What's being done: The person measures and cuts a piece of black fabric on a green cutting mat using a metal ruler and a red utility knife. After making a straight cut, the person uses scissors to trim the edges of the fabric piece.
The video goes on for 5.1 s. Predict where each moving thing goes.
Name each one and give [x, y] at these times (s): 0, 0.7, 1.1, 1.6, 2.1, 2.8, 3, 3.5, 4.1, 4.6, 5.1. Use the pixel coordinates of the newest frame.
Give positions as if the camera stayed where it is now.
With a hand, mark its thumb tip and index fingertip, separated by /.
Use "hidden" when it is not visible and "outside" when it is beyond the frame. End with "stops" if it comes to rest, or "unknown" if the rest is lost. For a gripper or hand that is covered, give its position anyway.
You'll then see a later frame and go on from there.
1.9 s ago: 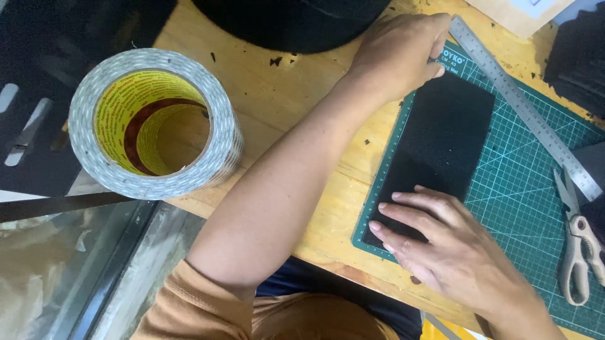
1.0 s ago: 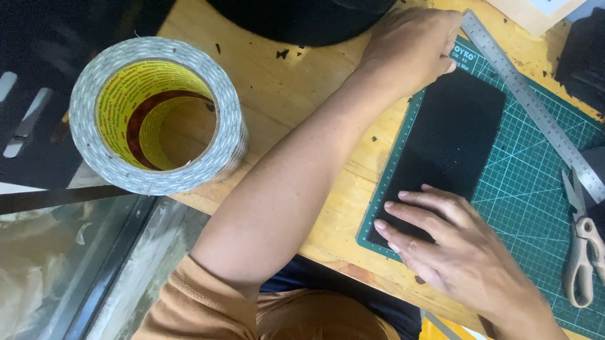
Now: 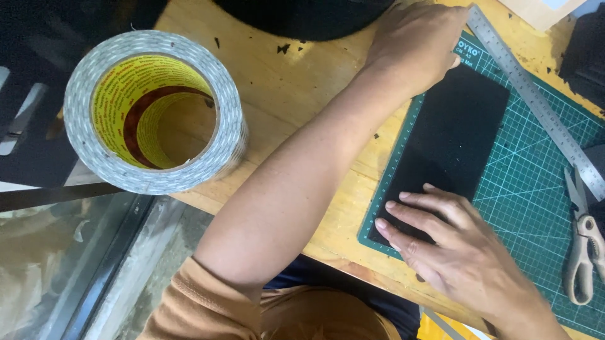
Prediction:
metal ruler: [539, 104] [539, 104] [539, 104] [539, 104] [539, 104] [539, 104] [539, 104] [539, 104] [539, 104] [519, 97] [529, 95]
left hand: [455, 59]/[454, 40] [457, 56]/[451, 44] [458, 56]/[448, 53] [445, 63]/[464, 40] [485, 120]/[451, 72] [483, 132]/[490, 68] [483, 135]/[479, 107] [470, 151]/[467, 104] [472, 171]/[475, 107] [476, 175]/[469, 112] [477, 172]/[468, 112]
right hand: [394, 245]/[377, 227] [405, 249]/[381, 229] [409, 250]/[384, 233] [411, 254]/[385, 238] [412, 256]/[390, 236] [412, 255]/[390, 236] [410, 254]/[388, 235] [410, 253]/[389, 231] [403, 293]/[389, 264] [569, 155]/[590, 140] [580, 159]/[591, 136]

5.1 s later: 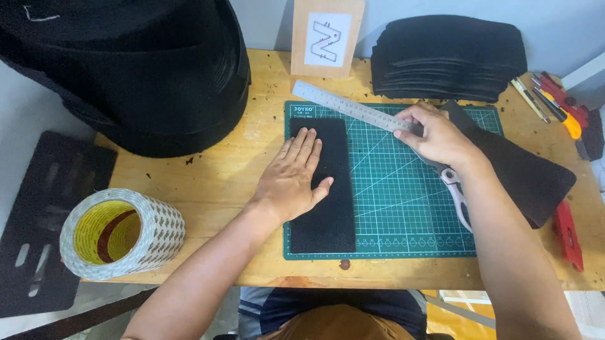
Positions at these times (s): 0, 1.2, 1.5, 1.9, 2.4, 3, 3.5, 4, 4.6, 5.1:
metal ruler: [364, 113] [363, 172] [342, 194] [336, 199] [336, 205] [335, 201] [333, 203] stops
left hand: [331, 179]/[316, 145] [334, 178]/[321, 141] [331, 182]/[320, 145] [323, 180]/[320, 144] [321, 180]/[319, 145] [323, 176]/[336, 147] stops
right hand: [400, 140]/[400, 124] [368, 165]/[367, 160] [347, 196]/[350, 185] [348, 203]/[350, 181] [344, 207]/[348, 193] outside/[332, 292] [348, 253]/[345, 228] [416, 216]/[433, 194] [481, 250]/[508, 236] [482, 252]/[511, 239]

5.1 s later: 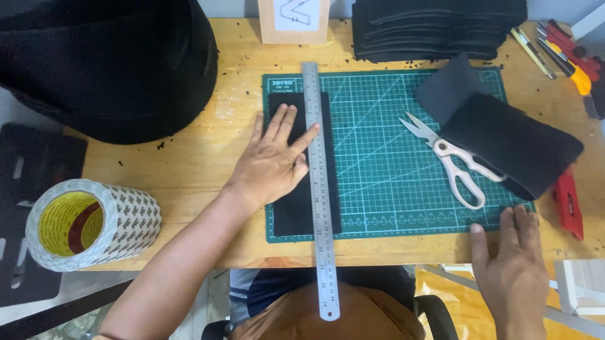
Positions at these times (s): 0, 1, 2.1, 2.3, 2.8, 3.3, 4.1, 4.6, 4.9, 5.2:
metal ruler: [319, 187] [318, 183] [319, 180] stops
left hand: [305, 157]/[319, 124] [306, 152]/[319, 122] [307, 153]/[320, 121] [308, 150]/[320, 120] [307, 153]/[320, 120] [306, 154]/[319, 122] [316, 151]/[319, 123] stops
right hand: [476, 228]/[509, 213] [462, 224]/[488, 208] [459, 222]/[483, 207] [459, 223]/[488, 206] [313, 318]/[327, 265] [311, 305]/[319, 264] stops

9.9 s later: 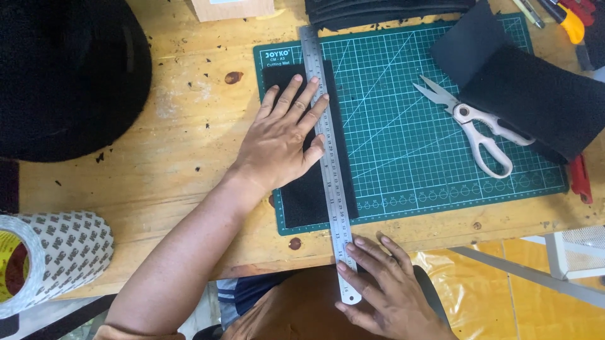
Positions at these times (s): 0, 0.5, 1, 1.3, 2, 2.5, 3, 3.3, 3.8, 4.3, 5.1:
red utility knife: [579, 177] [579, 177] [579, 177] [579, 177] [592, 159] outside [410, 172] [352, 105] [337, 86] [333, 82] [327, 83]
left hand: [326, 137]/[328, 95] [335, 147]/[328, 96] [338, 174]/[328, 95] [338, 175]/[329, 95] [338, 177]/[328, 97] [338, 176]/[327, 96] [341, 174]/[331, 95] [338, 176]/[325, 99] [332, 177]/[325, 99] [334, 175]/[324, 96] [329, 176]/[323, 95]
right hand: [335, 306]/[338, 267] [333, 305]/[337, 264] [338, 313]/[340, 265] [436, 244]/[430, 249] [583, 162]/[595, 153] outside [406, 207]/[420, 178] [349, 138]/[361, 106] [337, 117]/[349, 84] [333, 113]/[343, 84] [326, 117]/[334, 87]

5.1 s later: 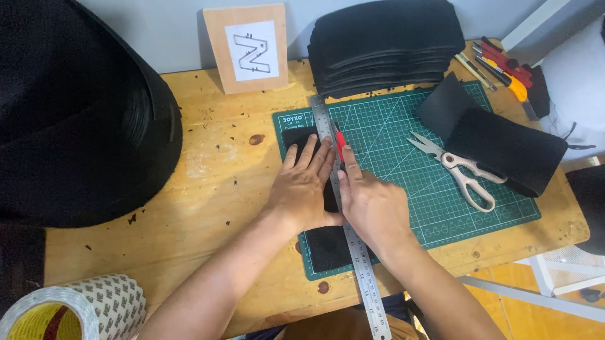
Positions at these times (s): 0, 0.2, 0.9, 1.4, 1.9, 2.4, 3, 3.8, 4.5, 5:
red utility knife: [341, 147] [341, 147] [342, 148] [343, 150] [342, 154] [343, 159] [343, 167] [346, 174] [351, 186] [352, 191]
right hand: [344, 175]/[346, 149] [343, 176]/[345, 149] [343, 178]/[346, 150] [344, 181]/[348, 154] [345, 187]/[351, 157] [345, 193]/[352, 161] [347, 201]/[351, 169] [349, 210]/[354, 177] [352, 225]/[358, 192] [355, 232]/[360, 197]

